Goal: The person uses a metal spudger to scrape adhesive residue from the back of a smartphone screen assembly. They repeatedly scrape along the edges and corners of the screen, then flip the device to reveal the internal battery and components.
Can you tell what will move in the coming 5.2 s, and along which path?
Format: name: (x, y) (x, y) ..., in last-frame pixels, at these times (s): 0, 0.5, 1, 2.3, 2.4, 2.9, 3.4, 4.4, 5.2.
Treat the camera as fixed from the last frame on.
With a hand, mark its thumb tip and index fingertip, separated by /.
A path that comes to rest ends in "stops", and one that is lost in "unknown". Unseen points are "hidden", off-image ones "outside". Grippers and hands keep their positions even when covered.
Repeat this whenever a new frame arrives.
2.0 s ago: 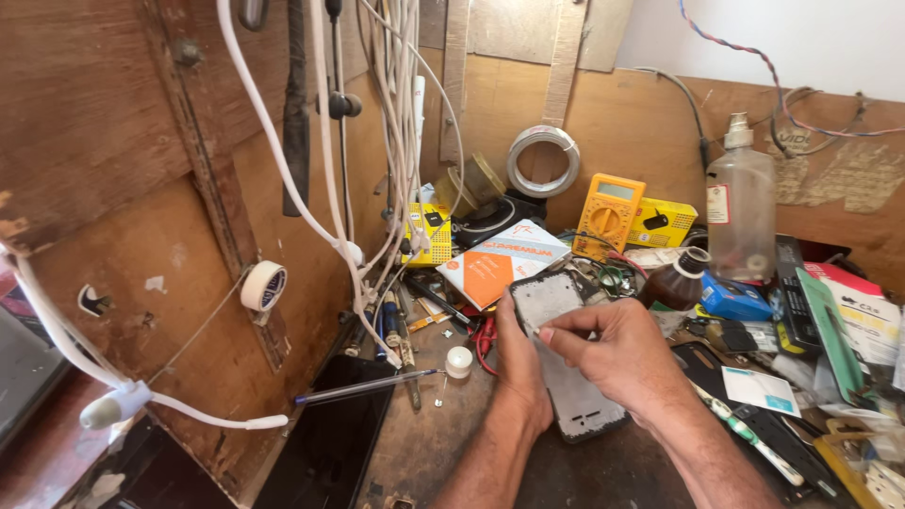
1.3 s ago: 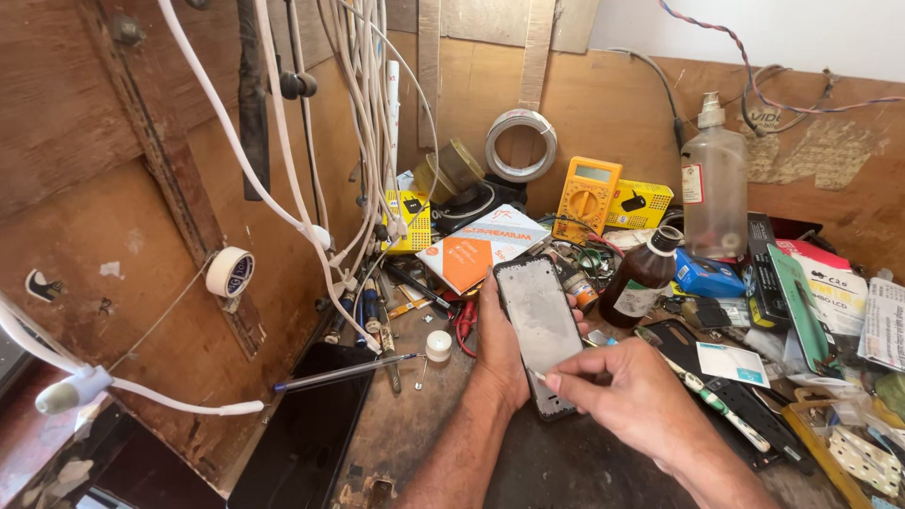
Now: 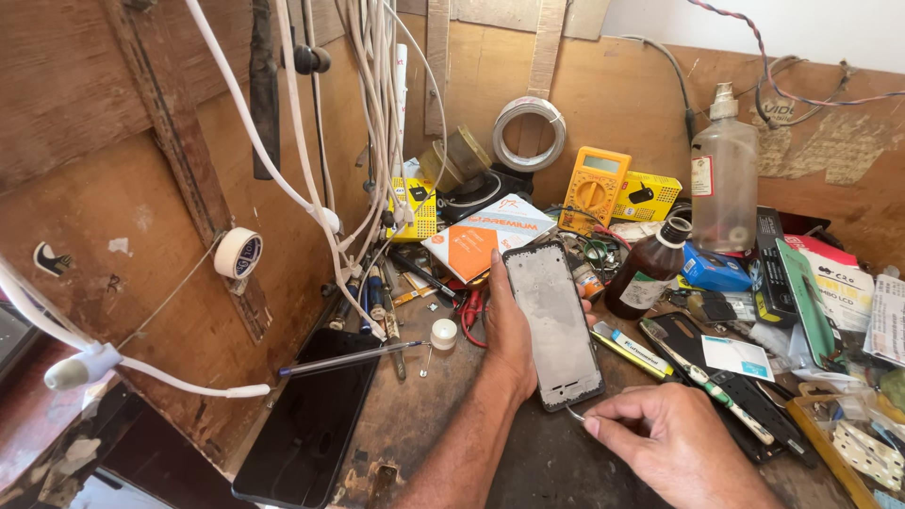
curved metal tweezers: (580, 417) (599, 410) (599, 413) (608, 393) (608, 393) (608, 386) (594, 355) (577, 298) (619, 411)
left hand: (490, 257)/(564, 271) (502, 253)/(576, 270) (503, 254)/(577, 269) (478, 260)/(551, 276) (477, 261)/(550, 274) (476, 261)/(549, 276) (481, 262)/(551, 280) (486, 266)/(522, 269) (487, 261)/(559, 282)
right hand: (583, 429)/(584, 417) (600, 420)/(604, 411) (601, 417)/(607, 406) (616, 399)/(621, 394) (616, 397)/(621, 394) (612, 392)/(620, 385) (602, 361)/(607, 353) (583, 308)/(589, 305) (629, 424)/(641, 418)

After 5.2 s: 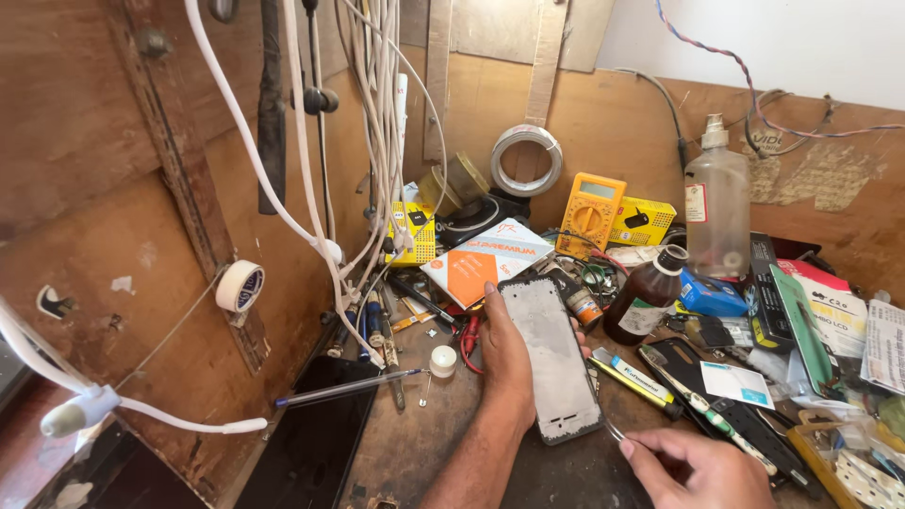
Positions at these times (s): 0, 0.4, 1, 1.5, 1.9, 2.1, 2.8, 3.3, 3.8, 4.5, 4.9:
curved metal tweezers: (618, 436) (634, 393) (575, 295) (568, 291) (586, 291) (590, 286) (562, 277) (605, 258) (580, 273) (560, 278) (566, 278)
left hand: (486, 286)/(556, 307) (489, 286)/(560, 305) (490, 287)/(533, 293) (493, 288)/(540, 300) (492, 287)/(544, 300) (490, 288)/(523, 294) (492, 287)/(532, 300) (489, 286)/(524, 301) (487, 288)/(522, 294) (489, 289)/(528, 294) (495, 286)/(538, 297)
right hand: (627, 450)/(640, 443) (646, 404)/(654, 390) (580, 304)/(583, 297) (575, 295)/(582, 287) (584, 299)/(587, 298) (571, 290)/(573, 291) (556, 285)/(566, 275) (587, 260)/(595, 267) (582, 281)/(576, 269) (565, 286)/(568, 276) (572, 285)/(578, 292)

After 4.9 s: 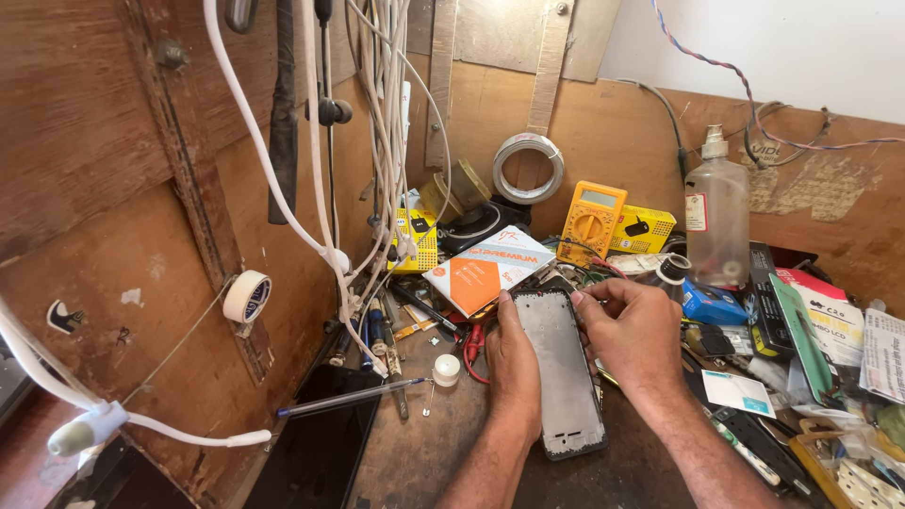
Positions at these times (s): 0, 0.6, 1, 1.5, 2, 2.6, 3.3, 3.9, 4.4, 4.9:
curved metal tweezers: (573, 290) (585, 318) (590, 340) (601, 383) (610, 422) (618, 449) (626, 447) (636, 418) (640, 425) (637, 428)
left hand: (501, 297)/(544, 308) (503, 298)/(541, 309) (502, 298)/(543, 311) (502, 297)/(562, 321) (503, 296)/(561, 319) (503, 296)/(560, 317) (497, 299)/(569, 310) (502, 297)/(586, 312) (509, 299)/(594, 318) (507, 299)/(592, 320)
right hand: (579, 297)/(584, 304) (589, 321)/(598, 328) (595, 348)/(606, 351) (604, 389)/(622, 398) (617, 429)/(634, 438) (619, 457)/(635, 467) (633, 454)/(640, 461) (640, 434)/(655, 431) (647, 439)/(656, 424) (643, 445)/(655, 435)

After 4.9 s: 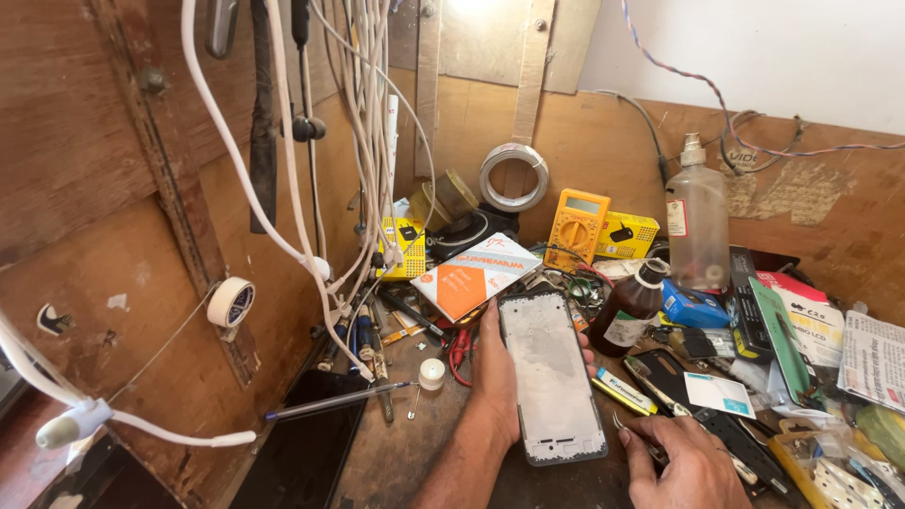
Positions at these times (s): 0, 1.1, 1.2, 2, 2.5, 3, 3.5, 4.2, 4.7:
smartphone frame with battery: (552, 376) (511, 353) (510, 354) (522, 360) (540, 372) (547, 378) (543, 379) (551, 389) (550, 387)
curved metal tweezers: (619, 424) (634, 430) (633, 431) (630, 432) (629, 430) (620, 411) (614, 401) (543, 290) hidden
left hand: (490, 302)/(571, 320) (475, 293)/(526, 285) (476, 292)/(527, 286) (483, 296)/(542, 294) (486, 298)/(565, 319) (489, 301)/(569, 322) (483, 307)/(564, 320) (496, 306)/(542, 308) (498, 308)/(546, 315)
right hand: (624, 440)/(637, 431) (631, 440)/(644, 439) (630, 441)/(643, 437) (630, 443)/(640, 436) (630, 443)/(637, 427) (624, 423)/(632, 409) (624, 414)/(632, 395) (520, 299)/(520, 280) (518, 274)/(522, 280)

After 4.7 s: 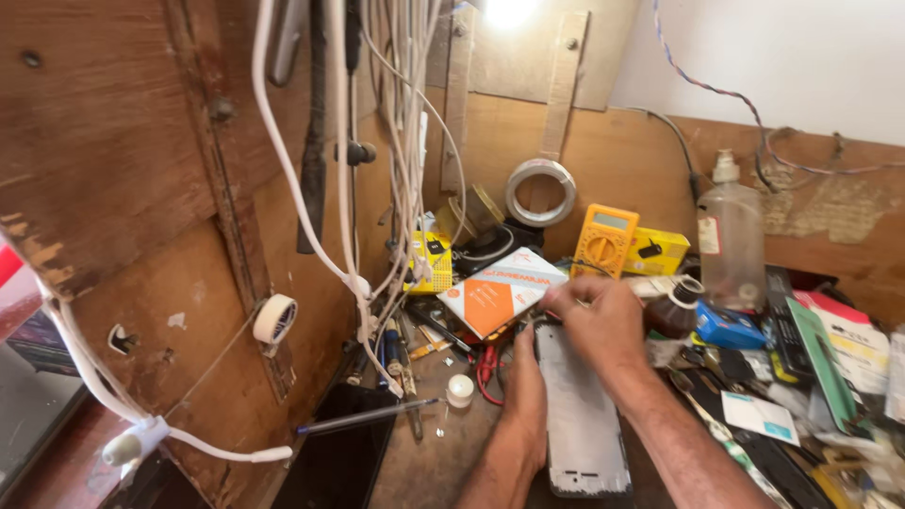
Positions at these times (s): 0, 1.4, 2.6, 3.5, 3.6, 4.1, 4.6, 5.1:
smartphone frame with battery: (581, 407) (575, 404) (564, 400) (551, 373) (551, 374) (544, 366) (542, 376) (569, 402)
green and white toothbrush: (733, 445) (631, 386) (611, 374) outside (659, 508) outside (774, 470) (788, 481)
left hand: (527, 325)/(577, 333) (519, 329)/(570, 332) (508, 327)/(561, 325) (481, 315)/(557, 316) (480, 314)/(553, 312) (469, 312)/(528, 308) (470, 316)/(531, 307) (511, 305)/(588, 341)
right hand: (552, 292)/(554, 297) (593, 363)/(588, 334) (584, 359)/(584, 333) (616, 503)/(605, 460) (626, 482)/(620, 435) outside/(603, 461) (741, 450)/(754, 423) (736, 459)/(743, 438)

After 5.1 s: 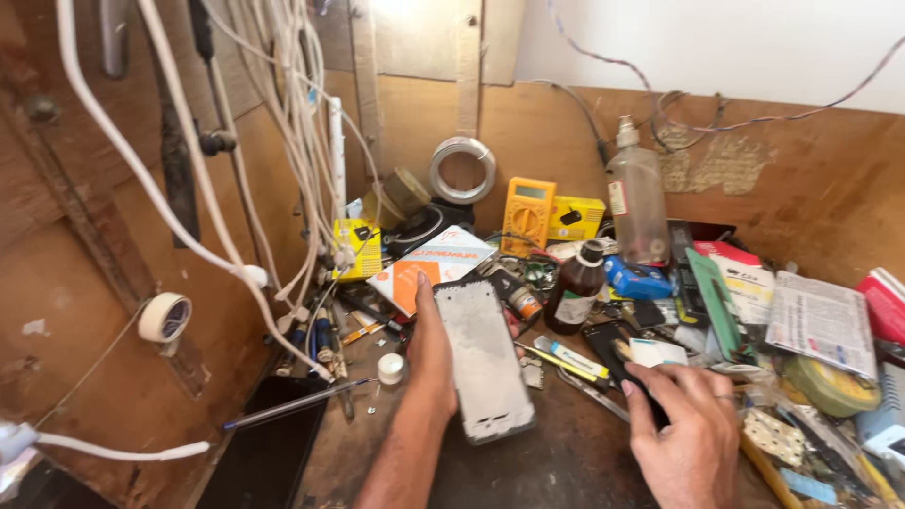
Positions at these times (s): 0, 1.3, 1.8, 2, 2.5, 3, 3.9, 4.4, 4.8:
smartphone frame with battery: (482, 361) (432, 377) (390, 385) (381, 393) (367, 424) (367, 426) (422, 373) stops
small phone circuit board: (529, 370) (529, 370) (511, 366) (513, 359) (541, 338) (549, 344) (531, 355) (527, 366) (524, 371)
left hand: (420, 278)/(497, 302) (421, 324)/(426, 323) (400, 334)/(426, 335) (381, 335)/(423, 338) (372, 357)/(429, 357) (342, 373)/(396, 356) (420, 307)/(478, 297) (398, 301)/(465, 289) (399, 304)/(464, 290)
right hand: (630, 389)/(635, 369) (517, 396)/(520, 355) (516, 384)/(526, 362) (519, 372)/(529, 360) (555, 323)/(560, 332) (569, 331)/(570, 336) (547, 339)/(555, 347) (544, 346)/(549, 339) (543, 347)/(544, 342)

